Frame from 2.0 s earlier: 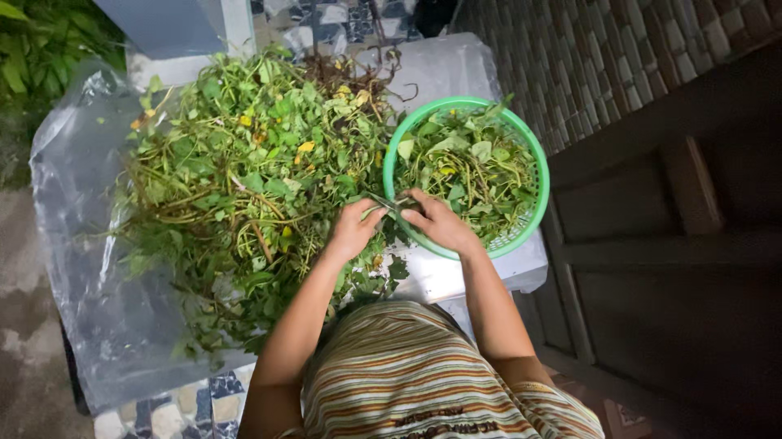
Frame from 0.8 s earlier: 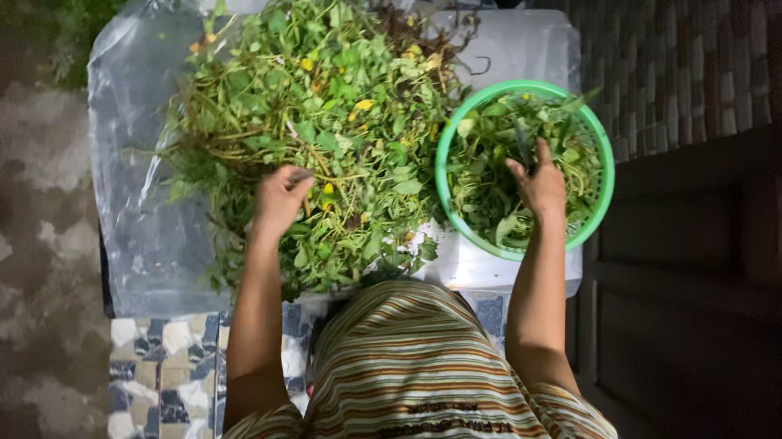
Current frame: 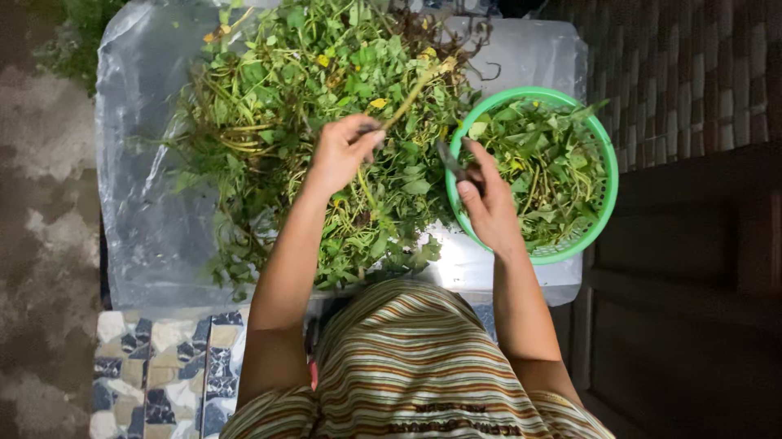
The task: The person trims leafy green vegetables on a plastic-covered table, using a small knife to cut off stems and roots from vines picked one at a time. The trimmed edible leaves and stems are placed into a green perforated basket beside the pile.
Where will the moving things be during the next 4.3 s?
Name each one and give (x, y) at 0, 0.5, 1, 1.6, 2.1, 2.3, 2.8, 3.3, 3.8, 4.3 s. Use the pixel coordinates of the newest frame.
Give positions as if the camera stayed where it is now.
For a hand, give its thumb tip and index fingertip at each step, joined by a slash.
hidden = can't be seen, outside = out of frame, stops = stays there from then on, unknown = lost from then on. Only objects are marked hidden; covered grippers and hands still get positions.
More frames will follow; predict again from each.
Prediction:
small knife: (453, 163) (453, 147) (519, 146) (558, 158) (451, 179) (411, 188) (420, 187) (431, 177) (416, 177) (406, 174)
leafy green vine: (397, 113) (405, 160) (431, 179) (488, 195) hidden hidden hidden hidden hidden hidden
left hand: (380, 137)/(384, 131) (396, 172)/(405, 169) (425, 189)/(424, 186) (503, 180)/(503, 176) (363, 171)/(358, 163) (353, 216)/(342, 211) (337, 194)/(339, 173) (335, 95)/(352, 72) (329, 145)/(323, 132) (345, 165)/(336, 140)
right hand: (458, 184)/(470, 144) (458, 165)/(471, 142) (517, 156)/(542, 141) (555, 167)/(572, 153) (459, 194)/(462, 184) (415, 201)/(420, 189) (423, 197)/(427, 186) (429, 189)/(431, 178) (415, 186)/(414, 176) (408, 190)/(410, 178)

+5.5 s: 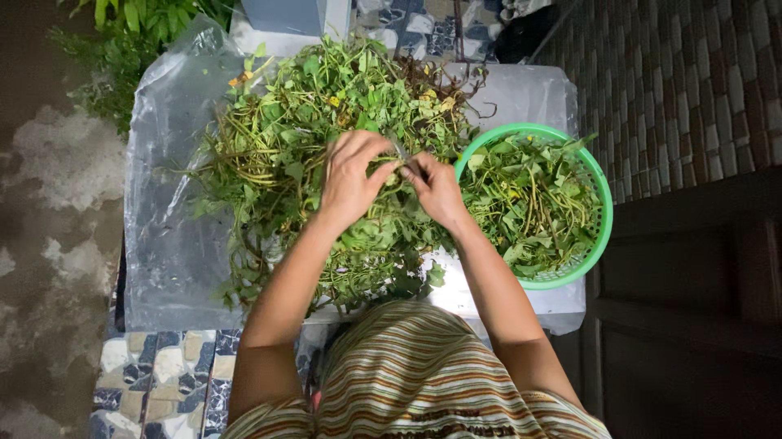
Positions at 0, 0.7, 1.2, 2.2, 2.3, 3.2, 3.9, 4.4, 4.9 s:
small knife: (404, 159) (519, 98) (448, 157) (472, 189) (516, 177) (476, 184) (505, 170) (529, 176) (467, 181)
long leafy green vine: (391, 165) (435, 140) (422, 178) (434, 206) (404, 200) (416, 203) (455, 218) (440, 201) (423, 198)
left hand: (395, 169)/(388, 147) (330, 207)/(312, 158) (400, 176)/(403, 170) (425, 212)/(423, 212) (429, 210)/(426, 210) (413, 206)/(418, 208) (450, 221)/(447, 224) (422, 209)/(427, 217) (422, 179)/(430, 178)
right hand: (404, 172)/(412, 175) (492, 103)/(495, 123) (444, 167)/(439, 154) (480, 199)/(489, 200) (512, 189)/(520, 192) (481, 200)/(494, 193) (505, 182)/(517, 187) (530, 171)/(569, 167) (472, 191)/(471, 186)

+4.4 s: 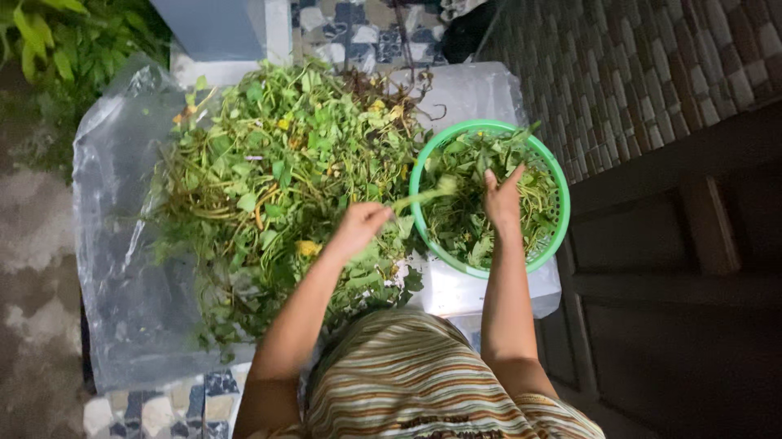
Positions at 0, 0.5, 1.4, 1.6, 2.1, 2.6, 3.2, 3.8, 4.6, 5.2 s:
small knife: (484, 168) (424, 182) (419, 211) (430, 204) (498, 194) (538, 182) (457, 192) (413, 199) (363, 211) (356, 206)
long leafy green vine: (403, 205) (385, 205) (407, 215) (423, 222) hidden hidden hidden hidden hidden hidden
leafy green vine: hidden hidden hidden hidden hidden hidden (361, 225) (297, 170) (301, 205) (350, 211)
left hand: (387, 216)/(393, 223) (381, 186)/(390, 184) (407, 214)/(405, 204) (420, 214)/(417, 207) (465, 238)/(457, 200) (453, 253)/(453, 212) (362, 233)/(350, 223) (283, 176)/(280, 164) (289, 199)/(285, 189) (342, 210)/(343, 201)
right hand: (484, 163)/(520, 154) (430, 191)/(429, 187) (432, 220)/(426, 208) (439, 214)/(442, 208) (480, 211)/(530, 184) (503, 205)/(549, 167) (451, 213)/(466, 185) (409, 221)/(418, 193) (368, 224)/(368, 212) (369, 217)/(368, 190)

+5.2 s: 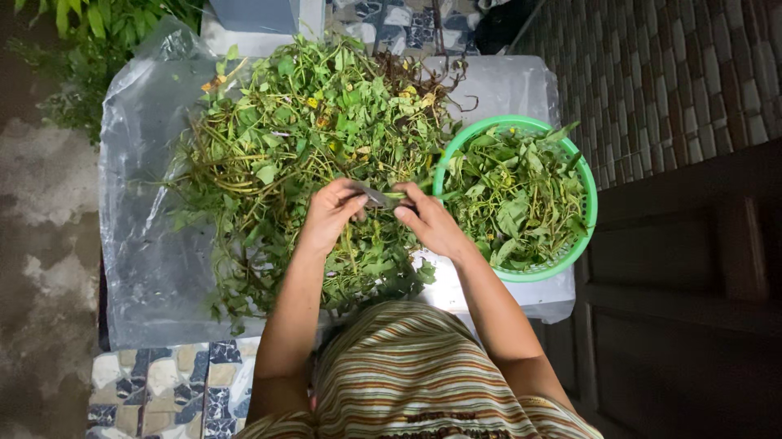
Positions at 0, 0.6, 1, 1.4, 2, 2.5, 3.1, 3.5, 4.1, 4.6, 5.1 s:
small knife: (380, 198) (494, 173) (467, 186) (545, 187) (481, 190) (424, 184) (436, 164) (436, 154) (453, 152) (490, 161) (389, 189)
leafy green vine: (373, 201) (406, 197) (462, 201) hidden hidden hidden hidden hidden hidden hidden hidden
branching leafy green vine: hidden hidden hidden hidden (396, 175) (385, 157) (414, 186) (403, 195) (400, 181) (385, 200) (380, 199)
left hand: (364, 199)/(366, 190) (395, 211)/(402, 214) (457, 202)/(457, 211) (462, 166)/(455, 157) (383, 176)/(381, 173) (356, 165)/(352, 158) (324, 190)/(309, 170) (378, 187)/(379, 181) (377, 185)/(373, 180) (358, 195)/(356, 194) (370, 200)/(368, 197)
right hand: (393, 210)/(394, 182) (491, 173)/(519, 154) (478, 196)/(483, 190) (544, 194)/(569, 181) (484, 202)/(478, 190) (430, 201)/(450, 156) (442, 180)/(441, 167) (443, 174)/(442, 162) (457, 170)/(460, 157) (495, 155)/(513, 150) (394, 199)/(399, 191)

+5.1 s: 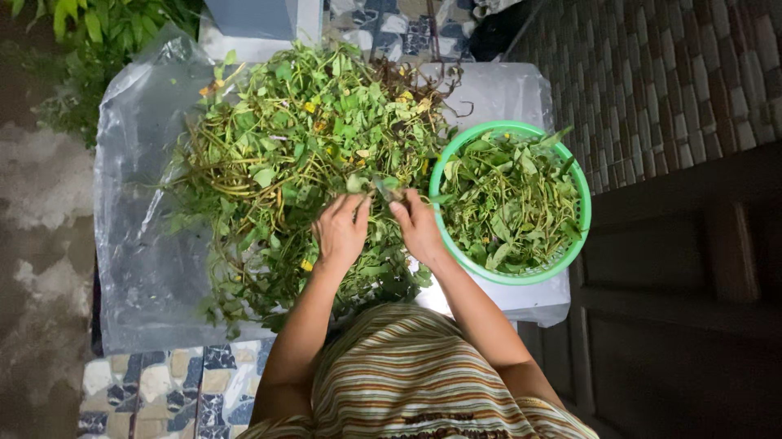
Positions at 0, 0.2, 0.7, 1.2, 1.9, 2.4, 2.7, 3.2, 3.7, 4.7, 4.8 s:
small knife: (385, 191) (464, 155) (401, 199) (483, 158) (471, 167) (408, 197) (422, 176) (445, 200) (460, 195) (521, 154) (523, 152)
branching leafy green vine: (376, 201) (377, 211) (378, 198) (395, 187) (413, 208) (408, 211) (408, 218) (413, 208) (441, 220) hidden hidden
left hand: (367, 202)/(364, 199) (366, 210)/(362, 206) (369, 214)/(359, 203) (313, 214)/(306, 212) (406, 213)/(405, 204) (396, 213)/(395, 206) (407, 214)/(402, 213) (393, 191)/(392, 189) (430, 205)/(429, 205) (470, 229)/(466, 184) (472, 228)/(468, 184)
right hand: (390, 201)/(395, 193) (459, 165)/(483, 152) (398, 203)/(401, 205) (458, 164)/(458, 175) (447, 176)/(447, 182) (423, 203)/(425, 178) (428, 190)/(443, 186) (459, 207)/(458, 189) (462, 209)/(467, 207) (514, 179)/(535, 143) (509, 180)/(534, 142)

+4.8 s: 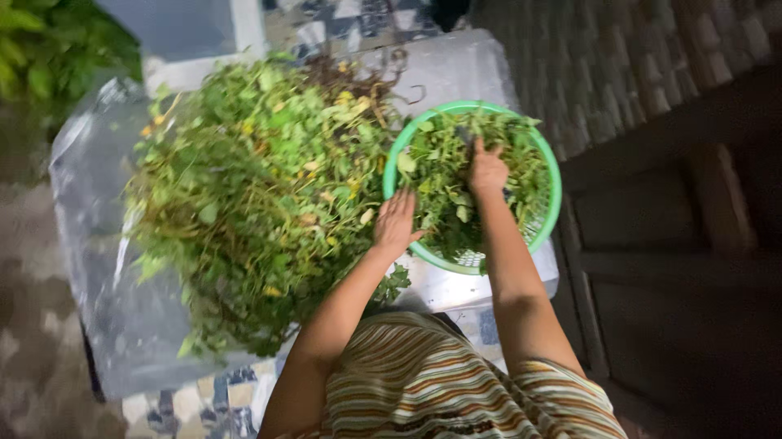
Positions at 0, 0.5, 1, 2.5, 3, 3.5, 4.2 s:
small knife: (467, 139) (451, 156) (364, 233) (376, 174) (288, 254) (374, 186) (380, 185)
thick-stemmed green vine: hidden hidden hidden (301, 236) (292, 256) (307, 256) (316, 254)
left hand: (426, 229)/(413, 184) (266, 229)/(263, 218) (310, 241)/(305, 233) (271, 263)/(275, 262) (279, 266)/(281, 260) (286, 270)/(287, 262) (312, 263)/(315, 255)
right hand: (457, 171)/(477, 126) (444, 180)/(460, 160) (362, 241)/(359, 250) (375, 191)/(388, 177) (302, 264)/(308, 243) (376, 201)/(398, 188) (384, 206)/(416, 187)

